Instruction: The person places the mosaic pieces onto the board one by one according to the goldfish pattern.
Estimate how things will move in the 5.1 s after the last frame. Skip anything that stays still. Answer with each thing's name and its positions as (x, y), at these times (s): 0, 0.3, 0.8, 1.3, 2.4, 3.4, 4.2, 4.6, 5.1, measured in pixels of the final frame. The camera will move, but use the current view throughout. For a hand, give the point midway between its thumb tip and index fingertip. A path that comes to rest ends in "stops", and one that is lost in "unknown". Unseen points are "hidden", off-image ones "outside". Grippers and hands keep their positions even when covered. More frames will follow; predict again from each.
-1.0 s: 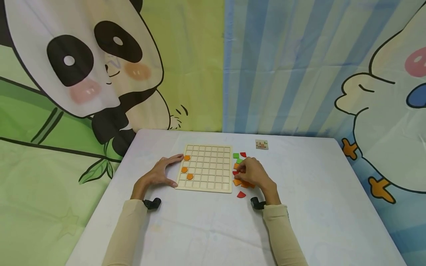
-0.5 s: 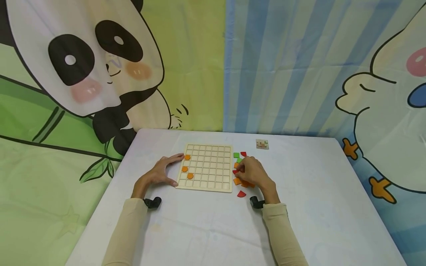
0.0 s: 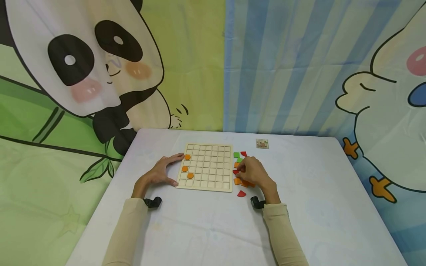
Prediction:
red quarter-circle tile: (236, 171) (236, 172) (232, 171) (214, 174) (198, 175) stops
right hand: (235, 174) (235, 174) (231, 175) (213, 178) (195, 179) (195, 178) (196, 178) (198, 177) (231, 168)

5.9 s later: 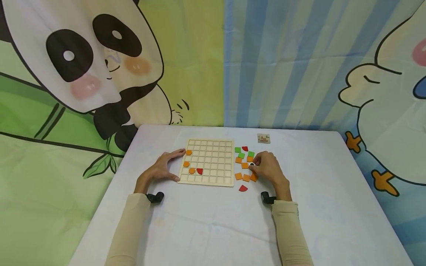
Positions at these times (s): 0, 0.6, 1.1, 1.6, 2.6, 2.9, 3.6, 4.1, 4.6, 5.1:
white tile with black eye dot: (252, 164) (253, 163) (255, 162) (244, 163) (222, 165) (217, 165) (206, 164) (201, 164) stops
right hand: (250, 166) (251, 165) (253, 164) (241, 165) (220, 167) (214, 167) (203, 165) (199, 164) stops

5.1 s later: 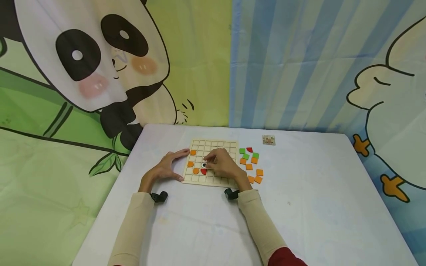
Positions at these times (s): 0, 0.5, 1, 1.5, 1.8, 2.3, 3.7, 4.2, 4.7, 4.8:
orange square tile: (254, 160) (254, 160) (255, 161) (255, 161) (258, 162) (260, 162) (232, 162) (221, 161) (211, 160) (209, 160)
right hand: (204, 163) (222, 158) (245, 160) (253, 162) (256, 162) (260, 163) (232, 164) (220, 162) (209, 161) (208, 161)

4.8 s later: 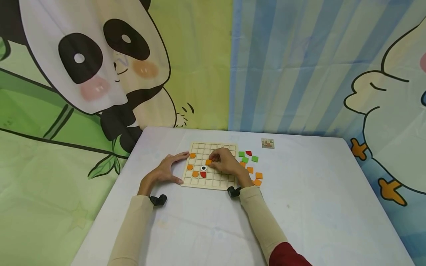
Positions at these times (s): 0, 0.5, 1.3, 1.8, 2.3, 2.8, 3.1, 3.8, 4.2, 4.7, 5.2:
right hand: (208, 163) (205, 162) (204, 163) (222, 163) (248, 169) (260, 176) (260, 176) (259, 176) (258, 172) (250, 154) (248, 152)

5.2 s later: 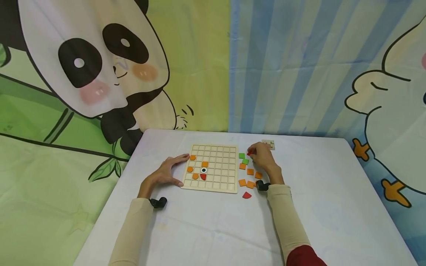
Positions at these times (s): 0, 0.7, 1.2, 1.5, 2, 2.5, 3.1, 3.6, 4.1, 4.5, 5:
red quarter-circle tile: (250, 153) (250, 152) (249, 150) (249, 150) (247, 150) (229, 151) (211, 156) (206, 158) stops
right hand: (248, 153) (248, 152) (247, 151) (247, 150) (245, 150) (226, 153) (208, 157) stops

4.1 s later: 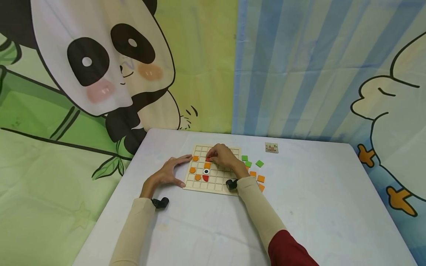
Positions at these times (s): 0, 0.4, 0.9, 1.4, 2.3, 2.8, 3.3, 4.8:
orange square tile: hidden hidden hidden hidden (246, 169) (246, 171) (247, 171) (214, 178)
right hand: (205, 159) (206, 160) (208, 159) (225, 157) (243, 170) (243, 172) (245, 172) (211, 180)

